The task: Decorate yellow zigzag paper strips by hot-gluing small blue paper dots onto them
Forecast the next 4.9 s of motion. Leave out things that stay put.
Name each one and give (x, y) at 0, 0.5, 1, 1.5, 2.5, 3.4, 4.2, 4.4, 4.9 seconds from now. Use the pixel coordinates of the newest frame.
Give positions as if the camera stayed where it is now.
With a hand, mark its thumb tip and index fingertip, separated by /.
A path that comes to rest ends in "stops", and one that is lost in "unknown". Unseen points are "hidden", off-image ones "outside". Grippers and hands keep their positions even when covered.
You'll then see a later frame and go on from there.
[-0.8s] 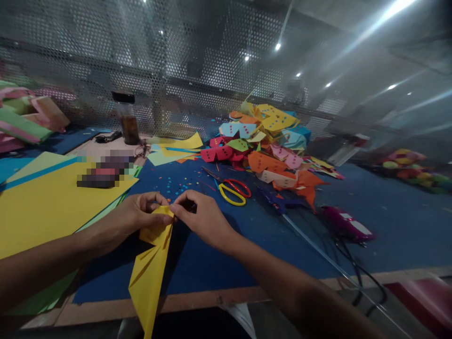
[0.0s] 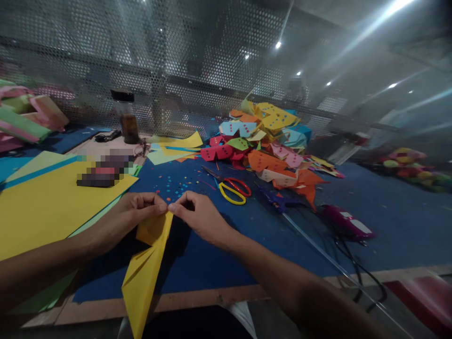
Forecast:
folded yellow paper piece: (147, 256) (146, 254) (147, 254) (146, 253) (145, 253) (150, 239) (152, 235) (153, 233) (150, 206)
left hand: (172, 206)/(164, 215) (175, 229)/(163, 221) (174, 230)/(167, 220) (172, 231)/(165, 221) (174, 239)/(164, 227) (176, 227)/(165, 232) (175, 219)/(167, 226) (176, 222)/(168, 229) (168, 200)/(162, 201)
right hand: (169, 205)/(175, 212) (170, 200)/(176, 206) (164, 200)/(173, 210) (165, 198)/(174, 210) (164, 199)/(176, 211) (168, 192)/(183, 209) (163, 198)/(177, 212) (165, 197)/(178, 211) (172, 213)/(163, 213)

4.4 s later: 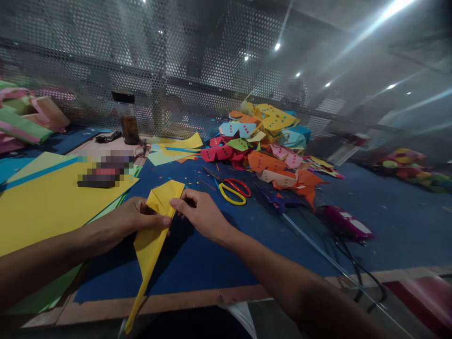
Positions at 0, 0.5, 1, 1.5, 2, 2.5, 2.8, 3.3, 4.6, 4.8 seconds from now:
folded yellow paper piece: (154, 234) (150, 206) (146, 201) (146, 199) (147, 190) stops
left hand: (176, 222)/(169, 229) (168, 200)/(163, 201) (166, 194)/(160, 200) (165, 194)/(160, 197) (167, 194)/(161, 200) (168, 198)/(164, 199) (169, 199)/(164, 198) (165, 189)/(159, 192) (165, 196)/(164, 194) (166, 197)/(165, 194)
right hand: (165, 197)/(179, 211) (172, 213)/(164, 214) (161, 228)/(157, 223) (158, 229)/(157, 224) (154, 226)/(159, 225) (155, 215)/(166, 221) (159, 211)/(166, 220) (162, 223)/(157, 222) (153, 218)/(170, 219) (153, 218)/(171, 217)

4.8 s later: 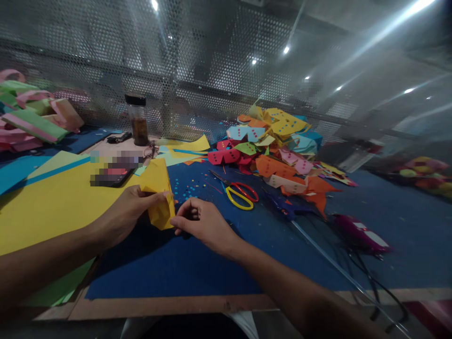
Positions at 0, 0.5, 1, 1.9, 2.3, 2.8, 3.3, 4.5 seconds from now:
left hand: (175, 199)/(173, 196) (176, 196)/(173, 197) (174, 189)/(171, 194) (176, 194)/(171, 195) stops
right hand: (162, 220)/(178, 219) (166, 220)/(180, 217) (167, 222)/(181, 214) (171, 216)/(175, 225) (171, 216)/(178, 225) (173, 214)/(179, 226) (169, 219)/(175, 228) (171, 212)/(183, 229)

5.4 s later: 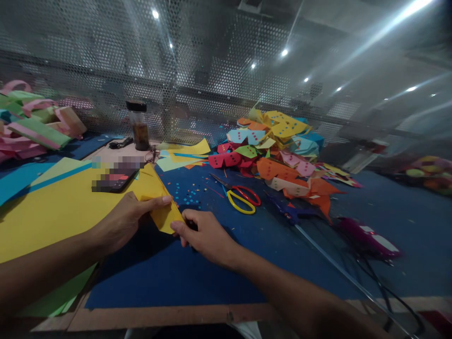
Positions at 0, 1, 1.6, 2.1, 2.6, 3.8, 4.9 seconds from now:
folded yellow paper piece: (157, 195) (156, 195) (156, 194) (157, 196) (158, 201) (160, 211) (163, 217)
left hand: (175, 197)/(171, 198) (173, 195)/(169, 196) (173, 195)/(168, 197) (174, 198)/(170, 202) (177, 206)/(174, 210) (177, 201)/(173, 201) unknown

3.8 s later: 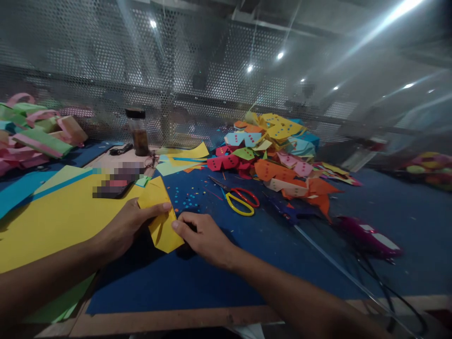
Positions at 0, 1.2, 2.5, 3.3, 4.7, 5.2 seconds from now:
folded yellow paper piece: (160, 215) (163, 221) (155, 209) (180, 209) (178, 190) (175, 187)
right hand: (173, 222)/(184, 237) (174, 225)/(186, 240) (178, 216)/(175, 217) (191, 198)/(187, 201) (238, 172)/(235, 167) (243, 203)/(241, 196)

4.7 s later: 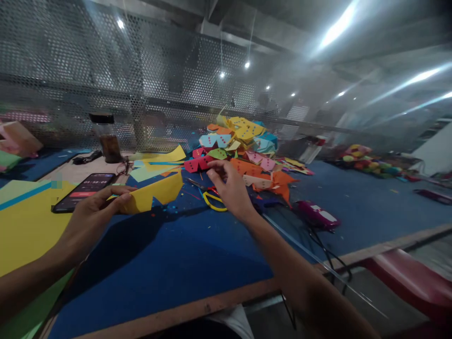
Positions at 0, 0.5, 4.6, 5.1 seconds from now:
folded yellow paper piece: (153, 193) (149, 190) hidden (141, 191)
red and yellow handled scissors: (212, 199) (210, 196) (179, 163) (179, 163)
blue hot glue gun: (260, 202) (260, 202) (210, 187) (211, 199)
right hand: (210, 170)/(207, 166) (219, 200)/(217, 193) (196, 191)/(200, 197) (194, 202)/(197, 209)

